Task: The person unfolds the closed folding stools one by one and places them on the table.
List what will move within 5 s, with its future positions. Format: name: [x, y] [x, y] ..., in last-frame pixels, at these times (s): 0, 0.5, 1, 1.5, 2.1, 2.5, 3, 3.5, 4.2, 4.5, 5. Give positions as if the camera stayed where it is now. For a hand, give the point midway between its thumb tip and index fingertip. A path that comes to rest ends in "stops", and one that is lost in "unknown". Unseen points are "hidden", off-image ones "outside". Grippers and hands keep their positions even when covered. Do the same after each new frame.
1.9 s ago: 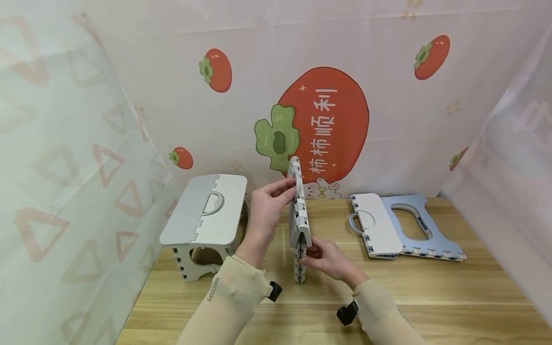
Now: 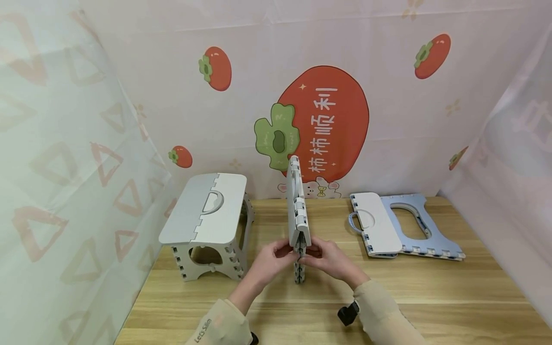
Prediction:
left hand: [293, 247] [296, 249] [292, 249] [288, 250] [286, 250] [284, 251] [281, 251] [279, 250] [277, 250] stops
right hand: [294, 251] [294, 254] [295, 253] [297, 253] [301, 253] [303, 253] [306, 253] [309, 253] [313, 252] stops

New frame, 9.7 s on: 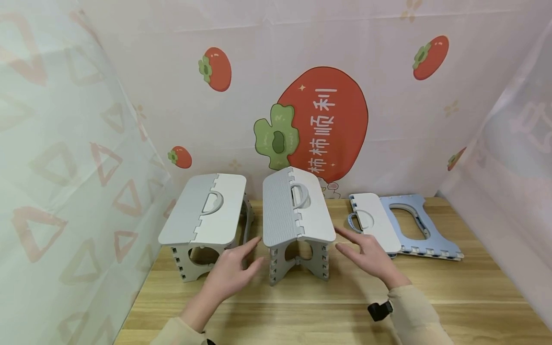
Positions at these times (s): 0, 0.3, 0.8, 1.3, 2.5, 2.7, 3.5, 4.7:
grey and white folding stool: [298, 224] [298, 224] [298, 224] [297, 224] [295, 224] [295, 225] [294, 224] [277, 222]
left hand: [257, 249] [260, 240] [285, 224] [291, 221] [290, 227] [290, 228] [297, 232] [275, 231]
right hand: [332, 237] [336, 226] [320, 217] [303, 215] [301, 220] [300, 221] [308, 225] [294, 228]

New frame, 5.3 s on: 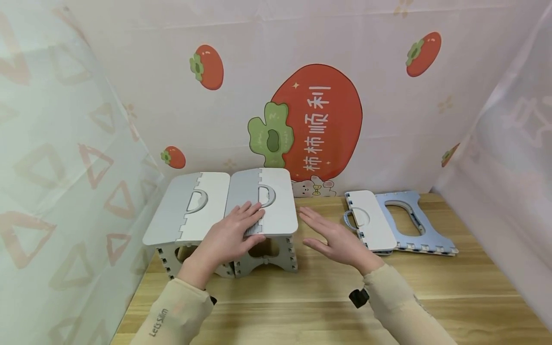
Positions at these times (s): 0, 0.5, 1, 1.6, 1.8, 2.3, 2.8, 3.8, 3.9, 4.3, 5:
grey and white folding stool: [262, 219] [258, 219] [253, 218] stops
blue and white folding stool: [397, 222] [397, 222] [397, 222] [395, 222] [395, 222] [396, 223] [395, 224] [385, 230] [384, 230] [379, 232] [372, 235]
right hand: [298, 230] [327, 231] [363, 233] [378, 241] [382, 243] [390, 240] [390, 242] [380, 249] [379, 250] [374, 252] [367, 257]

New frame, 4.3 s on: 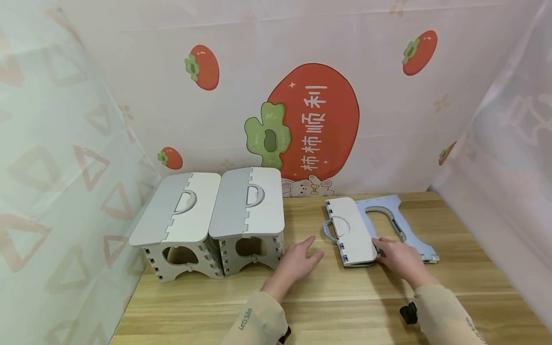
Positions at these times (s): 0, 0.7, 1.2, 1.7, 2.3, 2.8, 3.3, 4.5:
blue and white folding stool: [377, 231] [369, 235] [367, 235] [367, 235] [364, 236] [364, 236] [365, 234] [356, 224]
left hand: [315, 244] [313, 242] [312, 242] [315, 241] [309, 238] [308, 238] [309, 235] [314, 217]
right hand: [372, 251] [365, 256] [364, 257] [369, 262] [367, 264] [368, 264] [371, 262] [369, 247]

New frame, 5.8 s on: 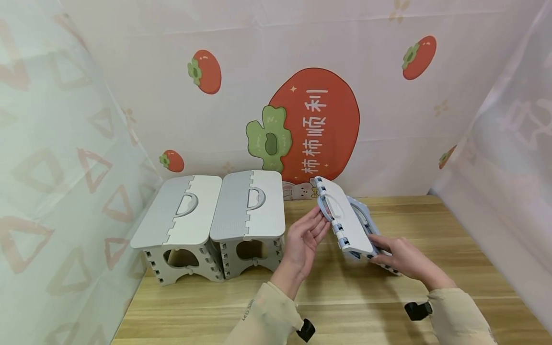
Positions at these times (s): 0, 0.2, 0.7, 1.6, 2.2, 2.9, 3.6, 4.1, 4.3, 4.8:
blue and white folding stool: [354, 225] [353, 225] [350, 223] [349, 223] [346, 224] [343, 224] [340, 224] [338, 222] stops
left hand: [314, 212] [314, 210] [313, 207] [313, 205] [312, 203] [312, 201] [312, 198] [313, 194] [314, 193] [316, 190]
right hand: [367, 248] [366, 248] [362, 248] [359, 248] [357, 249] [352, 249] [349, 249] [344, 250] [343, 251] [337, 252]

